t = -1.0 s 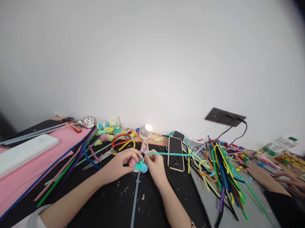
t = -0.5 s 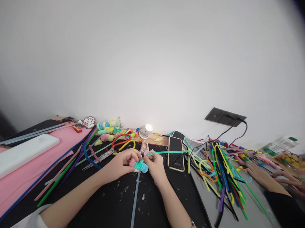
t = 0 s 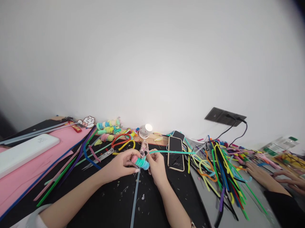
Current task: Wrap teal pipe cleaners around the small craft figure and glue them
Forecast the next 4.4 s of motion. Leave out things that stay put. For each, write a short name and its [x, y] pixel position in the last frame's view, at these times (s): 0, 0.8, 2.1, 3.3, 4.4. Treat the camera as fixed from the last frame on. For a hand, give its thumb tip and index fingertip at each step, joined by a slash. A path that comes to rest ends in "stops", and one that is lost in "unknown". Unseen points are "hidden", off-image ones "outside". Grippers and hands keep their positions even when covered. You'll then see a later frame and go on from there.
left hand: [139, 171]/[140, 159] [138, 163]/[139, 158] [138, 166]/[140, 165] [138, 168]/[140, 166] [138, 167]/[141, 161]

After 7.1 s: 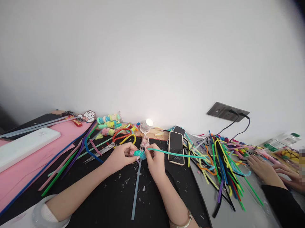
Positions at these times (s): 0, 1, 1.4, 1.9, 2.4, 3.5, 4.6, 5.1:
pink and teal pipe cleaner craft figure: [138, 154] [137, 150] [137, 152] [134, 147] [130, 140] [128, 140] [127, 141] [126, 142]
long teal pipe cleaner: [173, 154] [174, 164] [174, 160] [168, 163] [155, 159] [158, 164] [157, 163] [158, 161]
pink hot glue gun: [145, 142] [145, 142] [145, 142] [145, 142] [146, 147] [152, 146] stops
left hand: [139, 158]/[134, 154] [138, 154]/[136, 150] [137, 155]/[135, 153] [134, 150]/[130, 149] [131, 143]/[126, 141] [131, 143]/[125, 140] [132, 144]/[127, 140] [132, 144]/[129, 139]
right hand: [146, 149]/[145, 152] [146, 149]/[145, 155] [145, 149]/[144, 155] [140, 153]/[141, 160] [152, 156]/[150, 145] [145, 148]/[143, 141] [144, 148]/[141, 143] unknown

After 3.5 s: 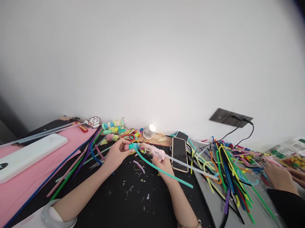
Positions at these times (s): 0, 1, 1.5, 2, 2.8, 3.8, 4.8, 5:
pink and teal pipe cleaner craft figure: [132, 146] [131, 147] [131, 148] [132, 146] [120, 137] hidden [143, 153] [143, 153]
long teal pipe cleaner: [162, 171] [161, 170] [161, 168] [162, 162] [141, 148] [139, 155] [154, 182] [154, 182]
pink hot glue gun: [155, 153] [154, 153] [154, 152] [155, 151] [152, 152] [150, 149] stops
left hand: [135, 149]/[130, 146] [136, 150]/[131, 146] [136, 150]/[133, 145] [134, 148]/[132, 144] [123, 136]/[117, 135] unknown

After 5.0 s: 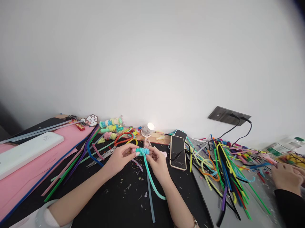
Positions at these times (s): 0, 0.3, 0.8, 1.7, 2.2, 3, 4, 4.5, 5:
long teal pipe cleaner: [152, 181] [151, 181] [152, 180] [151, 181] [147, 184] [144, 187] [142, 188] [141, 190] [142, 191]
left hand: [139, 153]/[139, 150] [139, 154]/[140, 149] [139, 155]/[141, 152] [138, 156]/[141, 154] [137, 155]/[140, 155] [138, 155]/[139, 154] [138, 155]/[139, 155] stops

